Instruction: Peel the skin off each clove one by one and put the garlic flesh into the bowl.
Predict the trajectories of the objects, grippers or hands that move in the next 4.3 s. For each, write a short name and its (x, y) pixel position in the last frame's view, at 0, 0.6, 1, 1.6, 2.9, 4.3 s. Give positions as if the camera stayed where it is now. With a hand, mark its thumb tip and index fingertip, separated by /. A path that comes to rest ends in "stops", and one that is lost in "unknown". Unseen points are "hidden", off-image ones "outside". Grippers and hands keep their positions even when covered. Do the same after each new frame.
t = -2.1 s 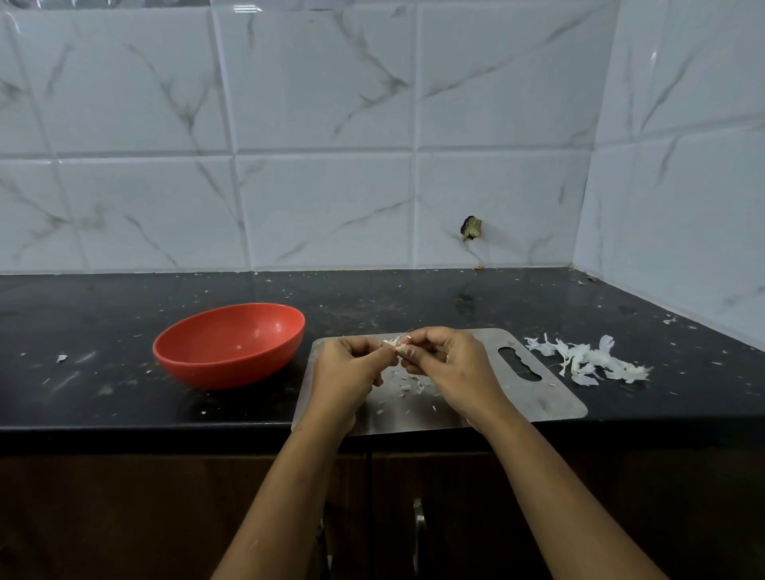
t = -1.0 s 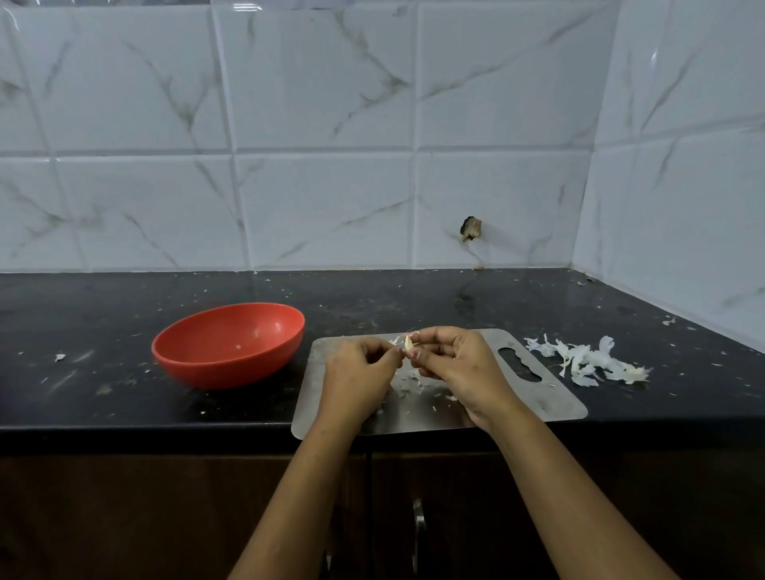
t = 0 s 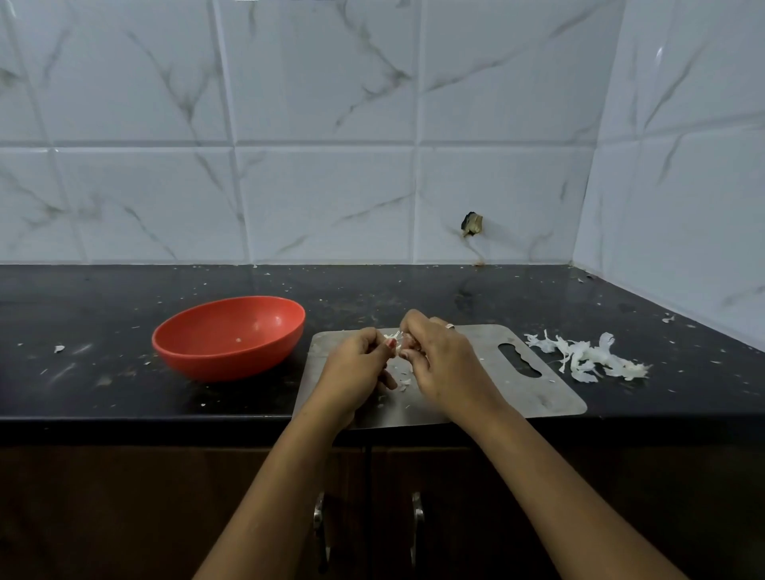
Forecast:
left hand: (390, 339)/(396, 356) (394, 336)/(401, 346) (391, 334)/(400, 343) (384, 331)/(392, 338) (395, 348)/(401, 351) (388, 346)/(401, 358)
right hand: (404, 344)/(403, 342) (412, 336)/(424, 323) (409, 334)/(428, 324) (428, 339)/(439, 331) (435, 342)/(411, 347) (411, 353)/(407, 361)

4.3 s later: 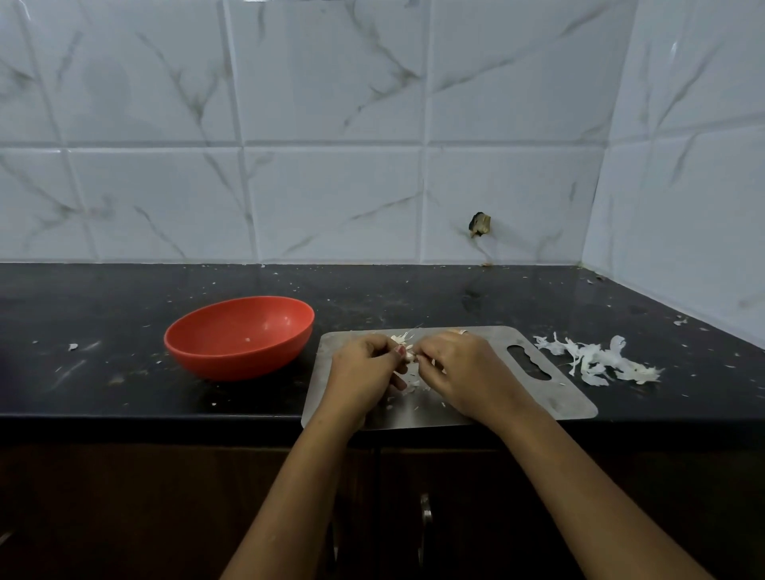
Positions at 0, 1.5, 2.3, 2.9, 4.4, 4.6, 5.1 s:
right hand: (420, 355)/(416, 362) (426, 341)/(411, 339) (402, 349)/(403, 356) (403, 359)/(407, 358) (405, 348)/(409, 340) (406, 352)/(414, 335) (407, 367)/(426, 332)

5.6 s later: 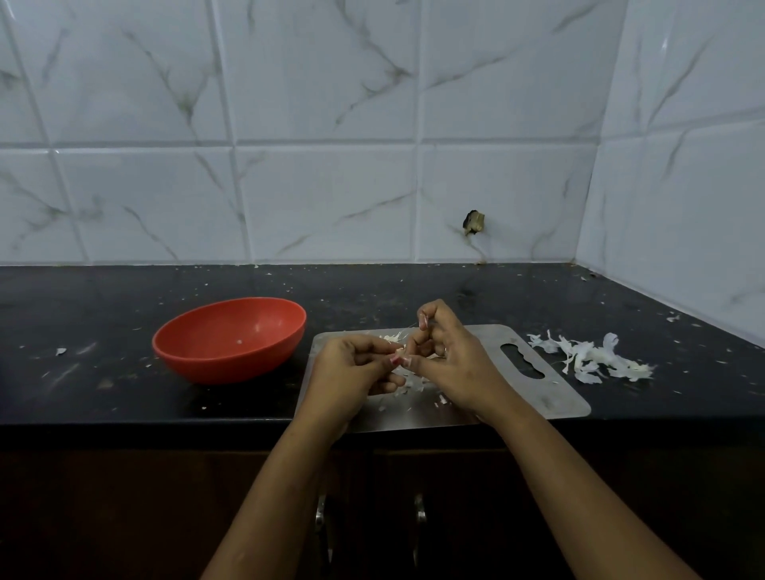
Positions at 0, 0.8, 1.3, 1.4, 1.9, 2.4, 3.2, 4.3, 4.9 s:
left hand: (393, 360)/(402, 352) (395, 360)/(401, 337) (391, 356)/(395, 344) (389, 353)/(396, 343) (386, 351)/(391, 344) (384, 354)/(391, 348) (384, 356)/(392, 350) (388, 353)/(397, 357) (389, 360)/(399, 351)
right hand: (401, 356)/(419, 331) (401, 354)/(425, 324) (410, 350)/(422, 333) (415, 345)/(421, 329) (404, 346)/(406, 357) (408, 350)/(403, 351) (400, 363)/(400, 346) (403, 350)/(394, 348) (399, 369)/(396, 354)

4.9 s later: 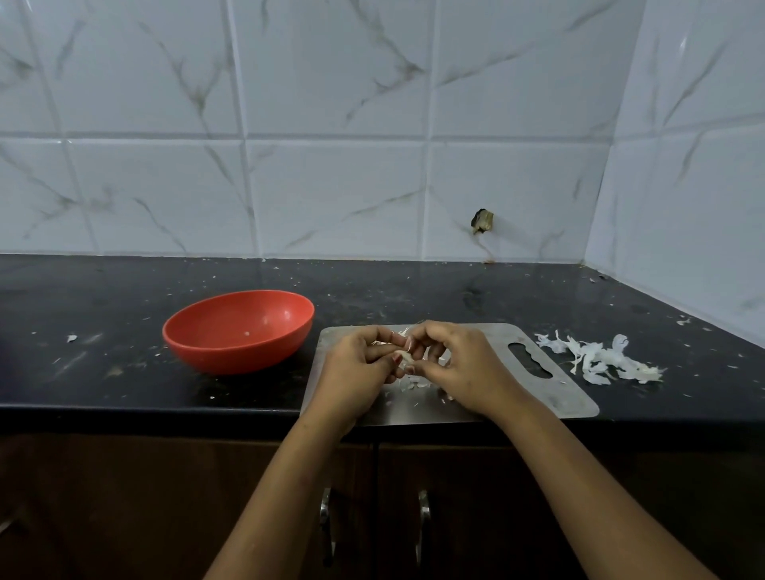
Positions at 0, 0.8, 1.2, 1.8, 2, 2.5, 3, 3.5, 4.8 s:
left hand: (396, 355)/(407, 347) (397, 356)/(408, 350) (397, 358)/(410, 352) (396, 357)/(407, 350) (396, 357)/(405, 351) (394, 361)/(403, 353) (398, 360)/(405, 349) (409, 362)/(398, 321) (418, 366)/(398, 324)
right hand: (406, 365)/(404, 349) (408, 363)/(407, 361) (414, 363)/(416, 353) (411, 358)/(423, 338) (408, 358)/(422, 334) (405, 360)/(409, 350) (409, 359)/(412, 357) (411, 355)/(401, 344) (416, 355)/(405, 355)

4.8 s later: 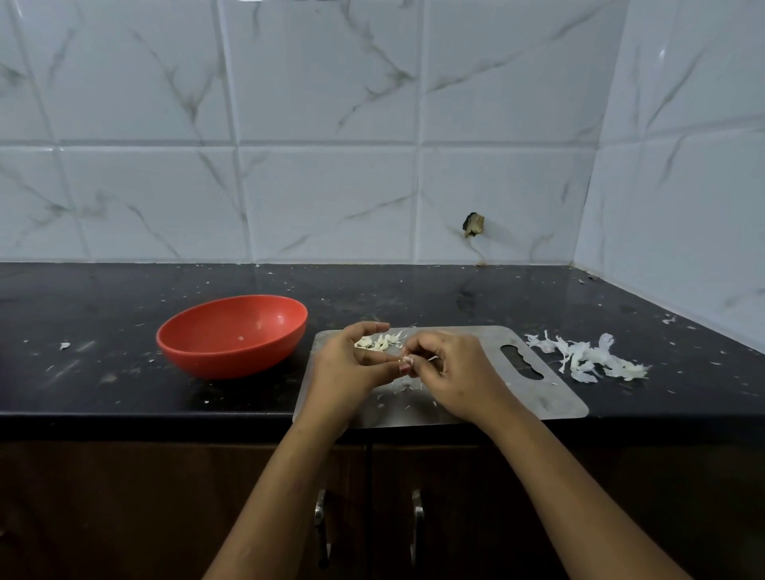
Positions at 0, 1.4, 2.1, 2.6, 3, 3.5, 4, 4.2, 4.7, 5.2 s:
small garlic clove: (404, 361) (393, 356) (394, 354) (396, 359) (400, 361) (399, 355) (387, 343) (370, 335) hidden hidden
left hand: (409, 367)/(390, 327) (386, 354)/(390, 352) (387, 353)/(395, 352) (398, 366)/(396, 356) (397, 369)/(399, 357) (394, 359)/(395, 354) (380, 347)/(381, 344) (363, 334)/(364, 335) (268, 296)/(270, 298) (272, 302)/(260, 298)
right hand: (407, 357)/(397, 357) (411, 352)/(401, 348) (407, 355)/(399, 340) (403, 365)/(400, 345) (405, 368)/(413, 359) (408, 357)/(409, 352) (419, 342)/(405, 339) (413, 336)/(414, 352) (424, 340)/(422, 354) (421, 326)/(440, 362)

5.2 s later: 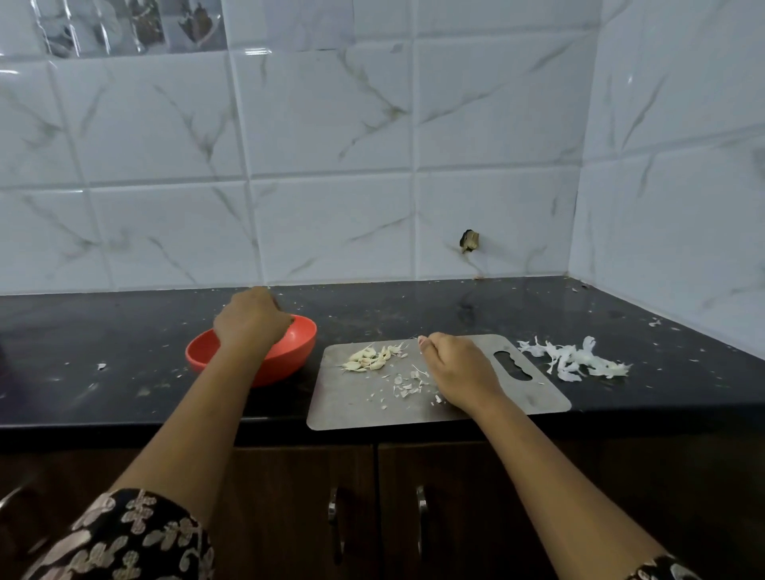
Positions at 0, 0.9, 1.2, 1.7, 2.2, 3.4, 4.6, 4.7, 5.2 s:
small garlic clove: hidden (384, 364) (390, 366) (406, 356) (409, 356) (433, 348) (431, 361) (431, 355) (405, 356)
left hand: (285, 319)/(274, 316) (383, 361)/(381, 360) (390, 360)/(386, 355) (404, 345)/(404, 347) (410, 344)/(410, 344) (397, 363)/(401, 338) (408, 364)/(414, 355) (414, 363)/(414, 356) (404, 355)/(410, 362)
right hand: (418, 335)/(436, 367) (414, 349)/(412, 354) (412, 354)/(402, 350) (404, 355)/(398, 341) (413, 357)/(408, 344) (435, 345)/(430, 339) (432, 358)/(420, 358) (433, 355)/(420, 352) (404, 355)/(400, 349)

